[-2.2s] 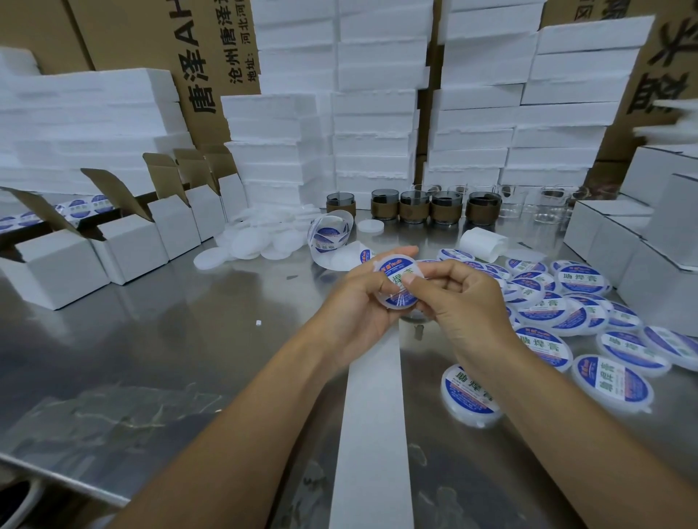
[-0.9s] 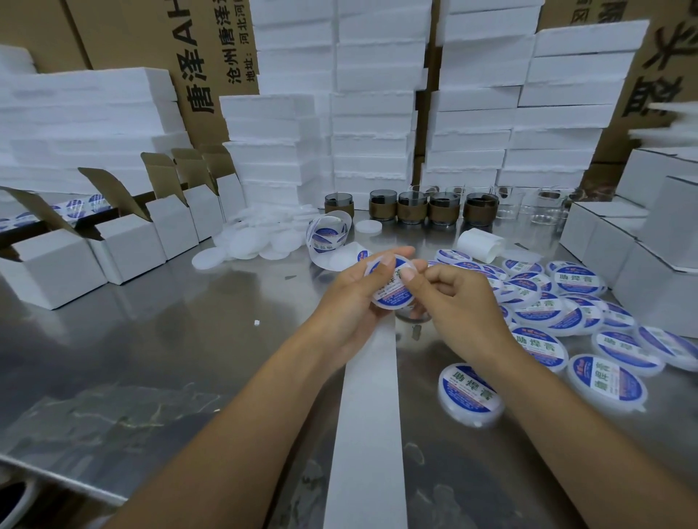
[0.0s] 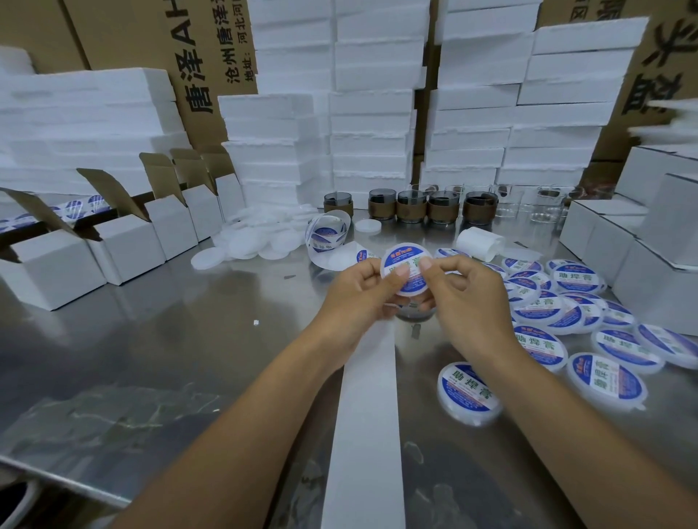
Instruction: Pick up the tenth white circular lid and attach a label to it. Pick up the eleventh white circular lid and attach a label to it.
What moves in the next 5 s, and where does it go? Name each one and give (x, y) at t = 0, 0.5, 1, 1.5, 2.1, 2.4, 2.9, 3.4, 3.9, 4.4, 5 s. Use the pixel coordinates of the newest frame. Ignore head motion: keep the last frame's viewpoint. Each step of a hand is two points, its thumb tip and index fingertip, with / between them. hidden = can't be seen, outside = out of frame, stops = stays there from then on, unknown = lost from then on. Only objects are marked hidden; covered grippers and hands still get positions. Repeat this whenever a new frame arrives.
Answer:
white circular lid: (407, 269) (406, 268) (455, 270) (443, 294) (426, 334) stops
white circular lid: hidden hidden hidden hidden hidden (240, 239) (307, 227) (331, 269) (331, 289) (359, 292) (360, 292)
label backing strip: (366, 420) (366, 420) (366, 420) (366, 420) (366, 420) (366, 420) (366, 420) (366, 420) (370, 372) (377, 377) (376, 382)
round blue label: hidden hidden hidden (372, 290) (372, 290) (372, 290) (372, 290) (372, 290) (372, 290) (395, 290) (395, 302)
left hand: (406, 268)/(411, 270) (398, 269)/(402, 264) (366, 256)/(361, 251) (275, 230)/(270, 226) (258, 238)/(236, 226) (254, 246)/(226, 227) (307, 227)/(307, 215) (329, 260)/(344, 249) (351, 269)/(352, 271) (389, 275)/(390, 269) (396, 266)/(395, 274)
right hand: (422, 254)/(418, 267) (419, 259)/(424, 256) (456, 271)/(471, 236) (458, 277)/(480, 256) (456, 286)/(477, 264) (452, 281)/(472, 263) (445, 277)/(460, 253) (425, 283)/(429, 257) (414, 288)/(416, 265) (406, 290)/(407, 266) (407, 295)/(406, 285)

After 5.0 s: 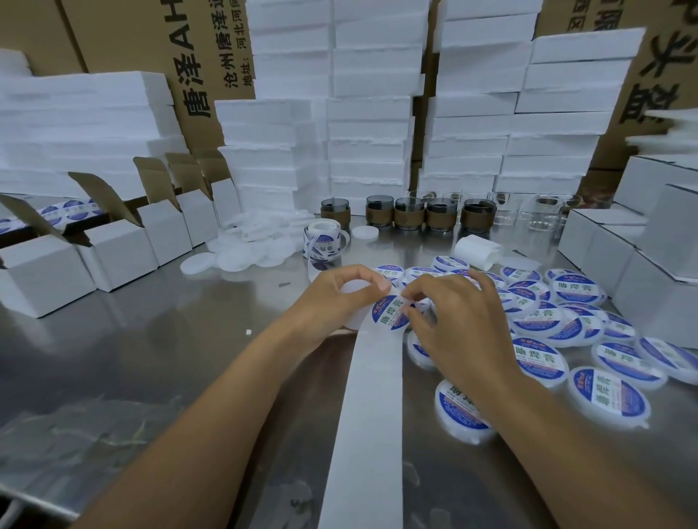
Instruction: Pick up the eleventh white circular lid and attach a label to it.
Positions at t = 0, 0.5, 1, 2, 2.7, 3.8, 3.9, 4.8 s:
white circular lid: (356, 302) (346, 296) (355, 272) (385, 288) (390, 290) (383, 290) (386, 288) (402, 279)
label backing strip: (370, 404) (377, 389) (366, 410) stops
round blue label: (392, 312) (409, 300) (391, 270) (385, 288) (390, 290) (383, 290) (386, 288) (402, 278)
left hand: (393, 275)/(392, 284) (374, 272)/(371, 282) (326, 224)/(371, 242) (356, 236)/(405, 259) (402, 268)/(415, 261) (391, 263)/(406, 260) (394, 264)/(407, 257) (414, 294)/(411, 270)
right hand: (404, 305)/(402, 295) (432, 282)/(429, 290) (401, 266)/(405, 271) (392, 275)/(403, 278) (398, 274)/(409, 281) (391, 278)/(391, 284) (394, 276)/(394, 283) (417, 267)/(421, 268)

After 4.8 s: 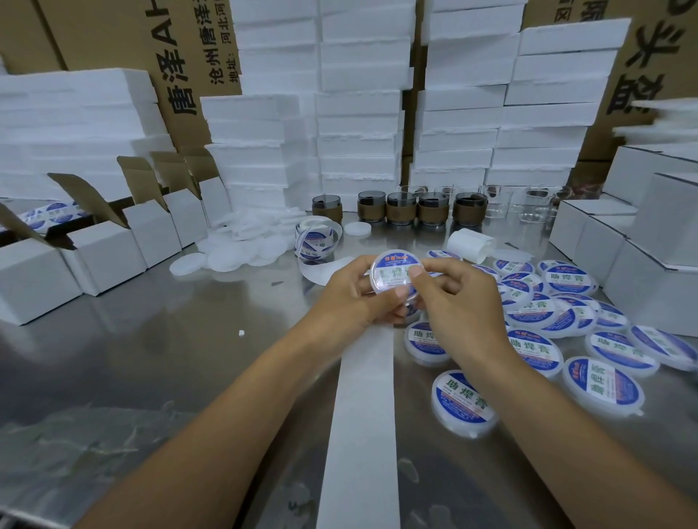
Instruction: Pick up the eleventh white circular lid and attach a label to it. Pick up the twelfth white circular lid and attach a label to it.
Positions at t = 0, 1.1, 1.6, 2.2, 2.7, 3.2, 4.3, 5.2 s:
white circular lid: (396, 275) (457, 280) (421, 336) stops
white circular lid: hidden hidden hidden (240, 242) (386, 263) (395, 280) (339, 306) (356, 308)
label backing strip: (364, 414) (356, 392) (358, 376) (358, 376) (358, 376) (358, 376) (363, 394) (372, 403)
round blue label: (396, 274) (457, 279) (422, 335) stops
round blue label: hidden (368, 277) (368, 277) (368, 277) hidden hidden hidden (394, 292)
left hand: (408, 289)/(404, 265) (335, 251)/(342, 243) (246, 228)/(245, 219) (250, 244)/(234, 225) (416, 286)/(381, 217) (413, 276)/(378, 220) (364, 281)/(364, 282) (386, 269)/(397, 275)
right hand: (411, 262)/(414, 263) (472, 281)/(487, 271) (446, 293)/(444, 277) (446, 301)/(447, 283) (442, 262)/(435, 251) (417, 261)/(420, 249) (372, 313)/(366, 273) (405, 294)/(410, 276)

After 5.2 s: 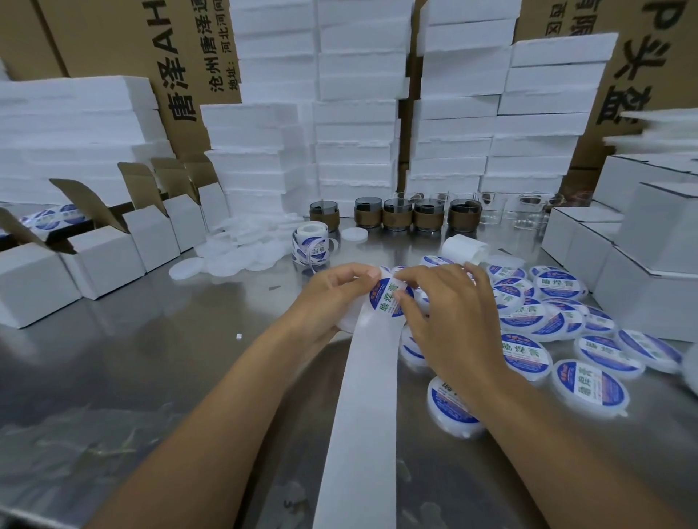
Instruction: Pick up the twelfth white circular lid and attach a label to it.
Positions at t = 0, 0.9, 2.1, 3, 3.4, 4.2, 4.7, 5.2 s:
white circular lid: (351, 312) (321, 283) (363, 291) (377, 290) (380, 291) (396, 291) (390, 275) (393, 267)
round blue label: (388, 297) (399, 264) (364, 291) (377, 290) (380, 291) (397, 291) (390, 275) (393, 266)
left hand: (381, 274)/(391, 280) (321, 239)/(326, 249) (341, 231)/(384, 250) (383, 273)/(398, 254) (392, 276)/(399, 251) (402, 285)/(406, 277) (395, 277)/(394, 264) (377, 257)/(380, 250)
right hand: (399, 298)/(404, 280) (420, 271)/(412, 267) (369, 283)/(380, 286) (382, 279)/(392, 283) (383, 280)/(406, 244) (403, 264)/(405, 269) (407, 265)/(409, 269) (398, 270)/(409, 256)

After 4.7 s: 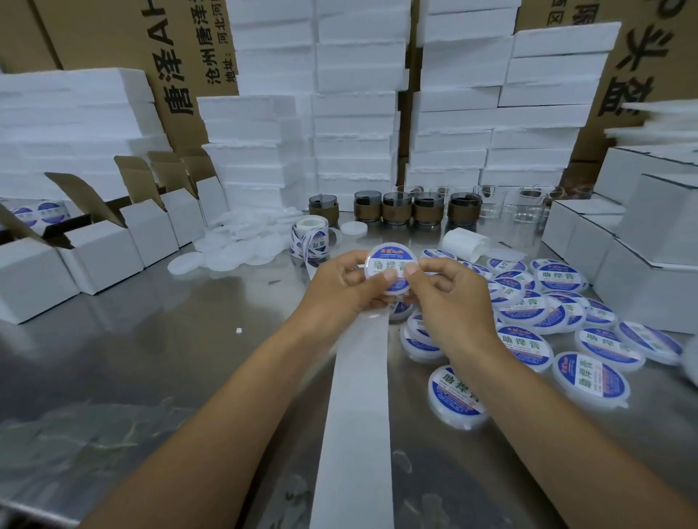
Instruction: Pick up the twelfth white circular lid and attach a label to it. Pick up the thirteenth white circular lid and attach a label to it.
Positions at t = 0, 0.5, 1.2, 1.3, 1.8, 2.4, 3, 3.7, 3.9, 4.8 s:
white circular lid: (390, 268) (393, 260) (454, 278) hidden hidden hidden hidden hidden hidden hidden
label backing strip: (359, 409) (359, 409) (359, 409) (359, 409) (414, 405) (419, 377) (409, 365) (391, 365) (387, 365) (391, 358)
round blue label: (390, 268) (393, 260) (454, 278) hidden hidden hidden hidden hidden hidden hidden
left hand: (396, 271)/(394, 258) (378, 250)/(380, 243) (306, 259)/(312, 253) (311, 260)/(320, 254) (336, 270)/(360, 259) (330, 232)/(339, 222) (374, 274)/(387, 272) (341, 245)/(358, 247) (346, 242)/(375, 247) (381, 252)/(377, 253)
right hand: (407, 258)/(410, 262) (398, 263)/(410, 249) (447, 268)/(454, 251) (418, 267)/(417, 248) (370, 314)/(367, 282) (392, 271)/(383, 285) (401, 261)/(368, 267) (379, 273)/(349, 278) (369, 288)/(345, 298) (400, 255)/(393, 275)

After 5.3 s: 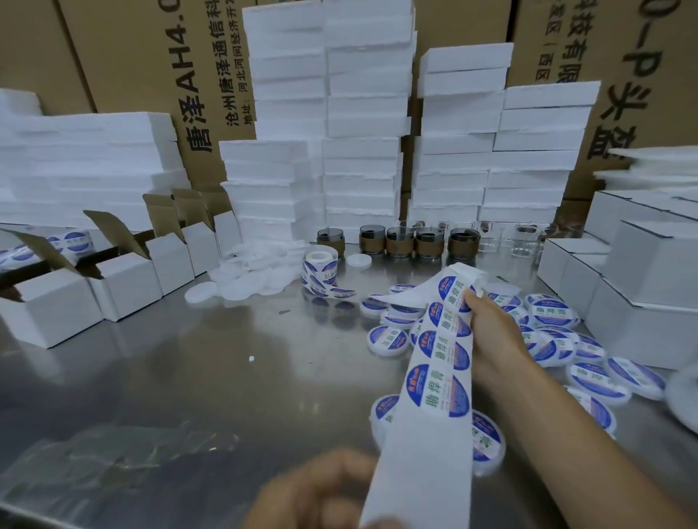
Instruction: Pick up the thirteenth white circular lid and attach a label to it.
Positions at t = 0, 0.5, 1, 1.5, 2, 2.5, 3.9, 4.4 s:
white circular lid: hidden hidden hidden hidden (258, 282) (303, 283) (350, 315) (365, 344)
label backing strip: (436, 398) (449, 401) (384, 372) (390, 384) (390, 381) (389, 397) (392, 393) (396, 393)
right hand: (456, 292)/(449, 290) (462, 298)/(451, 282) (411, 310)/(417, 273) (403, 324)/(391, 318) (424, 330)/(413, 326) (420, 331)/(412, 321) (394, 319)/(416, 281) (414, 294)/(428, 279)

